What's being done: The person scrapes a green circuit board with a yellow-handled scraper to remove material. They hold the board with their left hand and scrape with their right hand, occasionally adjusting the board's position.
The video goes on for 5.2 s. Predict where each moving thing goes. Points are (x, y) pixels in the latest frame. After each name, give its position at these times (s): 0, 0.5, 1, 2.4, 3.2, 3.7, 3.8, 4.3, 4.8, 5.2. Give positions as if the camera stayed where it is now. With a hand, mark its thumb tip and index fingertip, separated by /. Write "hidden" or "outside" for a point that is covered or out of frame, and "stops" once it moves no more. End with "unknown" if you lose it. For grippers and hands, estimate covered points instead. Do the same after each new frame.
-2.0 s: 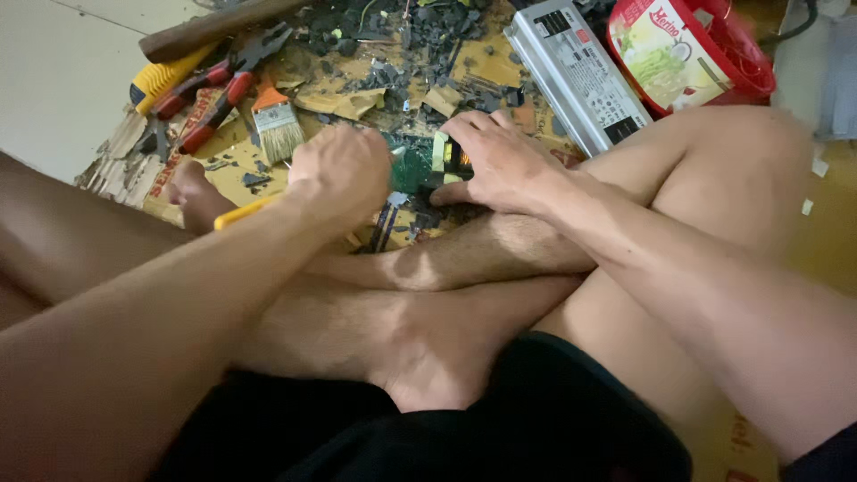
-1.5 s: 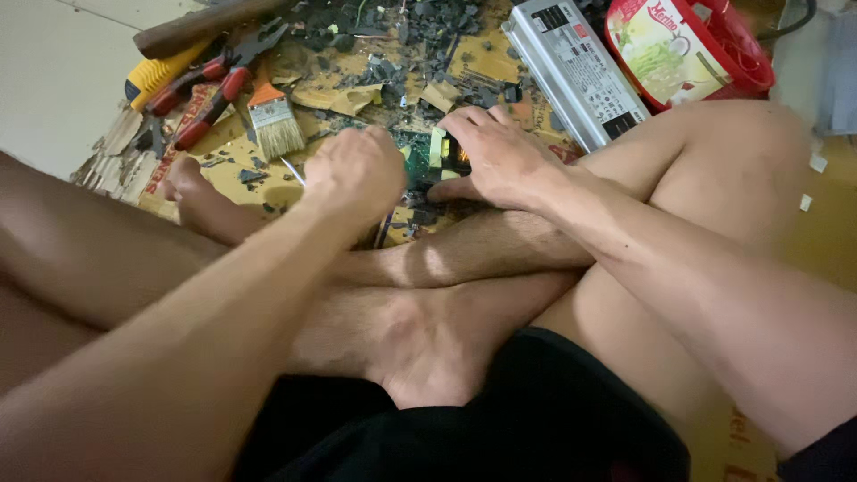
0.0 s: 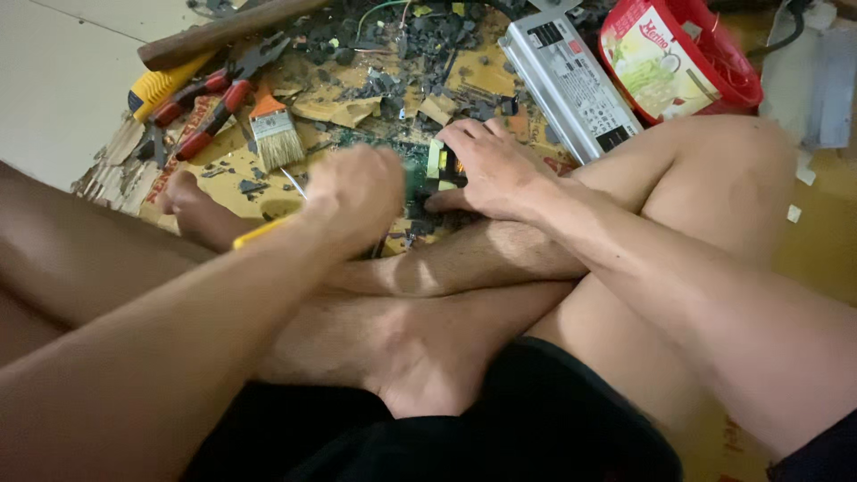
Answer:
green circuit board: (419, 166) (405, 169) (403, 169) (401, 170) (403, 171) stops
yellow-handled scraper knife: (273, 229) (216, 218) (211, 212) (194, 233) (382, 184) (265, 247) (257, 245) (263, 242) (225, 222) hidden
left hand: (387, 193)/(389, 220) (345, 194)/(338, 218) (339, 176)/(326, 200) (340, 182)/(321, 196) (350, 178)/(337, 190) (348, 182)/(344, 203) (356, 186)/(356, 208) (359, 179)/(354, 197) (360, 177)/(356, 199) (373, 181)/(356, 195)
right hand: (447, 193)/(446, 142) (412, 212)/(439, 143) (411, 204)/(437, 143) (404, 199)/(445, 151) (416, 200)/(442, 154) (411, 194)/(443, 151) (408, 198)/(444, 148) (407, 203)/(447, 151) (414, 199)/(445, 144) (423, 189)/(444, 147)

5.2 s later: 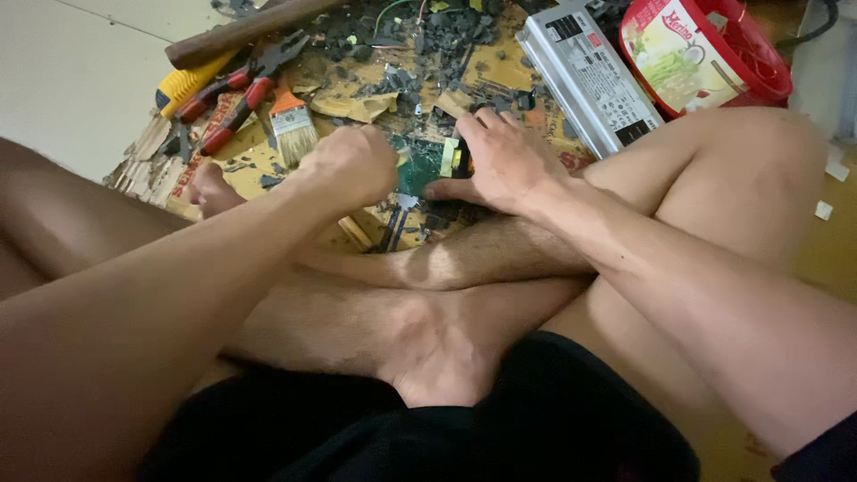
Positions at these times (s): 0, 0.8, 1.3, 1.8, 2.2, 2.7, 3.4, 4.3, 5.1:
green circuit board: (422, 161) (424, 160) (425, 161) (422, 161) (416, 168) (428, 165) (410, 191) (405, 188) (413, 130)
yellow-handled scraper knife: hidden hidden (292, 174) (263, 197) (240, 216) (244, 194) (251, 160) (301, 151) (180, 201)
left hand: (386, 173)/(370, 186) (382, 150)/(372, 170) (374, 166)/(369, 186) (384, 179)/(375, 189) (362, 168)/(361, 194) (403, 169)/(396, 183) (372, 166)/(348, 185) (408, 160)/(368, 168) (354, 149)/(334, 174)
right hand: (436, 180)/(457, 138) (482, 147)/(456, 145) (489, 153)/(458, 146) (452, 163)/(457, 145) (422, 184)/(433, 145) (468, 146)/(459, 145) (426, 221)/(455, 160) (429, 223)/(453, 149) (447, 165)/(476, 114)

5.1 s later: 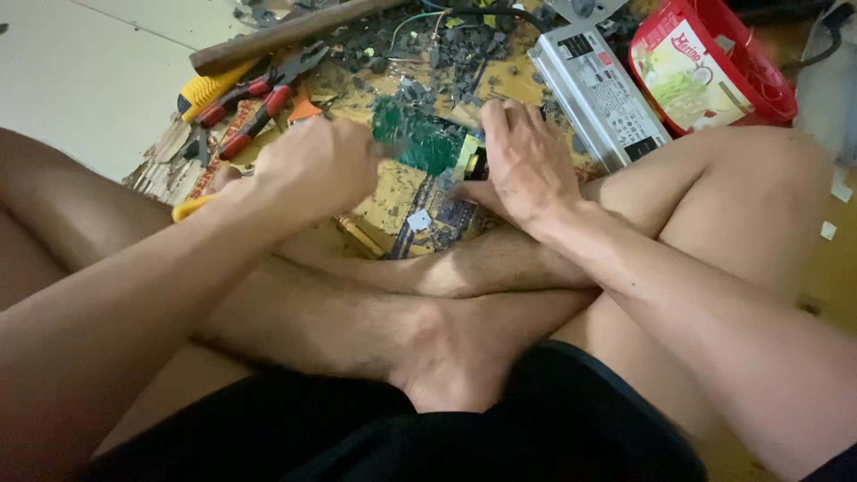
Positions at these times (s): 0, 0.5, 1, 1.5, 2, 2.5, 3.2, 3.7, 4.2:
green circuit board: (431, 142) (453, 159) (464, 166) (441, 174) (440, 132) (425, 155) (433, 155) stops
yellow-handled scraper knife: (208, 204) (441, 135) (396, 148) (351, 161) (306, 173) (331, 154) stops
small screwdriver with amber handle: (347, 224) (347, 224) (347, 224) (347, 224) (347, 224) (384, 202) (433, 173) (441, 189) (451, 174)
left hand: (376, 159)/(353, 182) (414, 146)/(395, 171) (427, 155)/(410, 162) (339, 193)/(336, 199) (312, 136)/(277, 107) (381, 210)/(329, 186) (423, 196)/(420, 207) (419, 203)/(428, 201) (418, 220)/(439, 185)
right hand: (462, 177)/(493, 129) (463, 162)/(500, 182) (496, 198)/(515, 187) (503, 188)/(486, 172) (461, 173)/(486, 143) (429, 178)/(462, 125) (445, 194)/(484, 136) (442, 192)/(481, 129) (458, 185)/(478, 137)

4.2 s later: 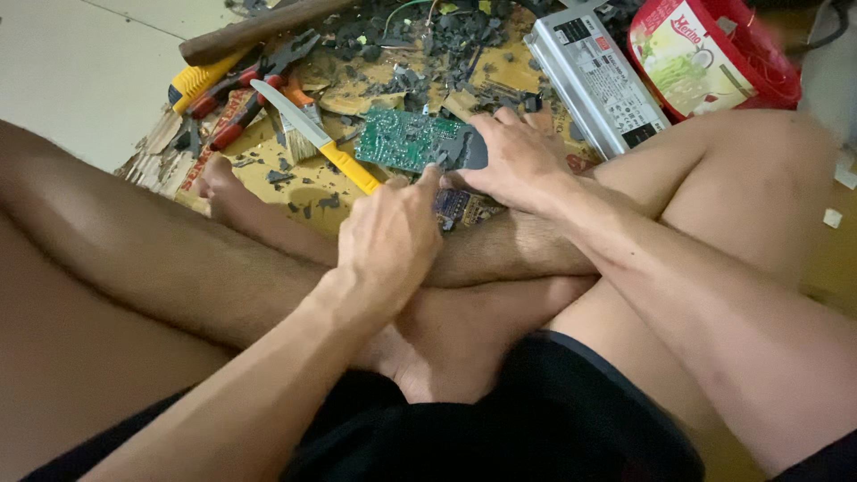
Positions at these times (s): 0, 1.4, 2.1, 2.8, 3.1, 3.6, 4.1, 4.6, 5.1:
small screwdriver with amber handle: (441, 161) (432, 170) (426, 159) (431, 149) (407, 155) (408, 158) (407, 170) (393, 173) (401, 163)
left hand: (408, 208)/(430, 173) (430, 182)/(440, 177) (438, 180)/(449, 177) (433, 173)/(432, 176) (418, 173)/(427, 184) (413, 185)/(418, 195) (412, 191)/(416, 205) (380, 199)/(402, 180) (414, 167)/(417, 188)
right hand: (450, 174)/(471, 125) (436, 183)/(470, 121) (460, 178)/(472, 127) (446, 168)/(461, 124) (444, 149)/(444, 136) (441, 136)/(448, 127) (454, 181)/(471, 128) (457, 184)/(470, 126) (444, 180)/(469, 126)

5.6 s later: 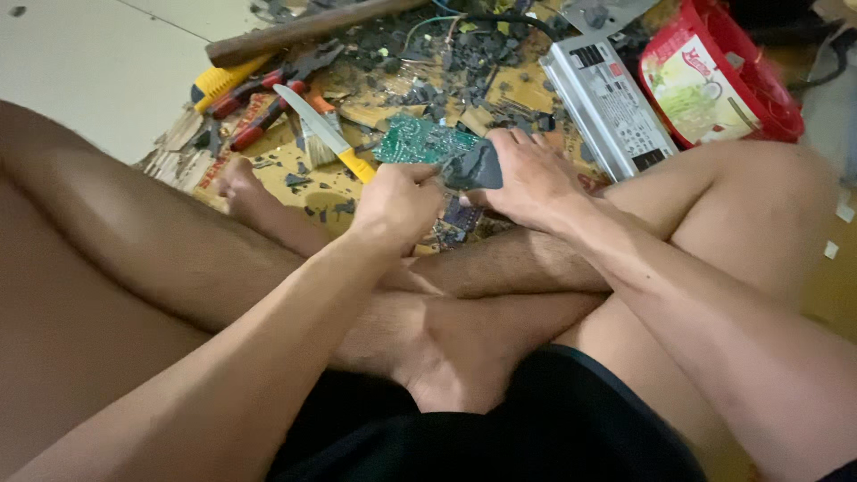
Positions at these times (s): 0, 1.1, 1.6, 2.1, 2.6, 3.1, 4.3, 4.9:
green circuit board: (441, 150) (440, 152) (448, 149) (452, 152) (449, 151) (458, 156) (465, 152) (422, 147)
small screwdriver with amber handle: (443, 166) (425, 152) (435, 155) (439, 153) (441, 159) hidden hidden (403, 163)
left hand: (439, 185)/(444, 176) (418, 168)/(430, 163) (435, 161)/(439, 162) (428, 159)/(437, 169) (433, 162)/(438, 167) (436, 164)/(427, 172) (426, 159)/(423, 174) (391, 178)/(403, 179)
right hand: (460, 198)/(487, 142) (450, 197)/(487, 143) (456, 192)/(490, 148) (447, 206)/(485, 146) (454, 200)/(487, 143) (461, 199)/(489, 145) (453, 192)/(473, 146) (440, 196)/(439, 150)

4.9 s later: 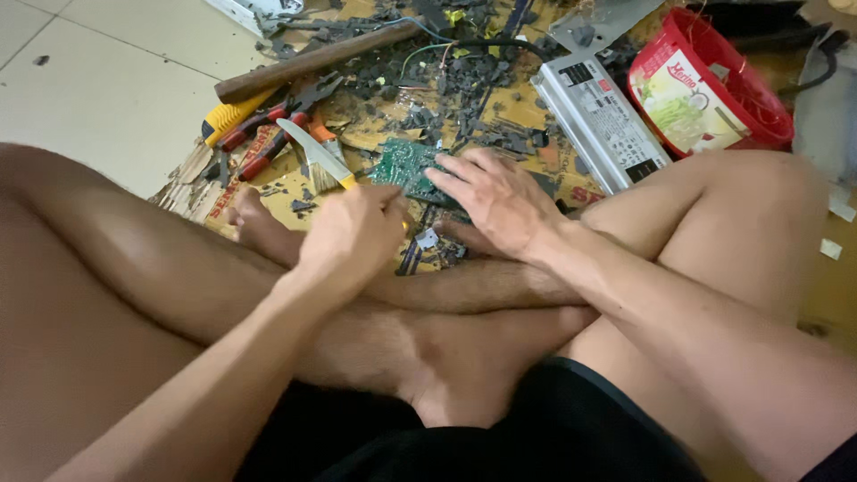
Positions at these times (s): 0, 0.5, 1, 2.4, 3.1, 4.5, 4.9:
small screwdriver with amber handle: (406, 187) (417, 202) (424, 204) (421, 207) (427, 199) (414, 203) (392, 204)
left hand: (394, 203)/(406, 202) (405, 216)/(418, 206) (407, 222)/(421, 216) (402, 222)/(413, 234) (401, 223)/(411, 224) (399, 223)/(412, 226) (388, 216)/(394, 205)
right hand: (442, 217)/(440, 173) (450, 211)/(475, 144) (446, 208)/(470, 152) (447, 206)/(465, 150) (451, 202)/(470, 147) (432, 195)/(437, 170) (444, 168)/(459, 157)

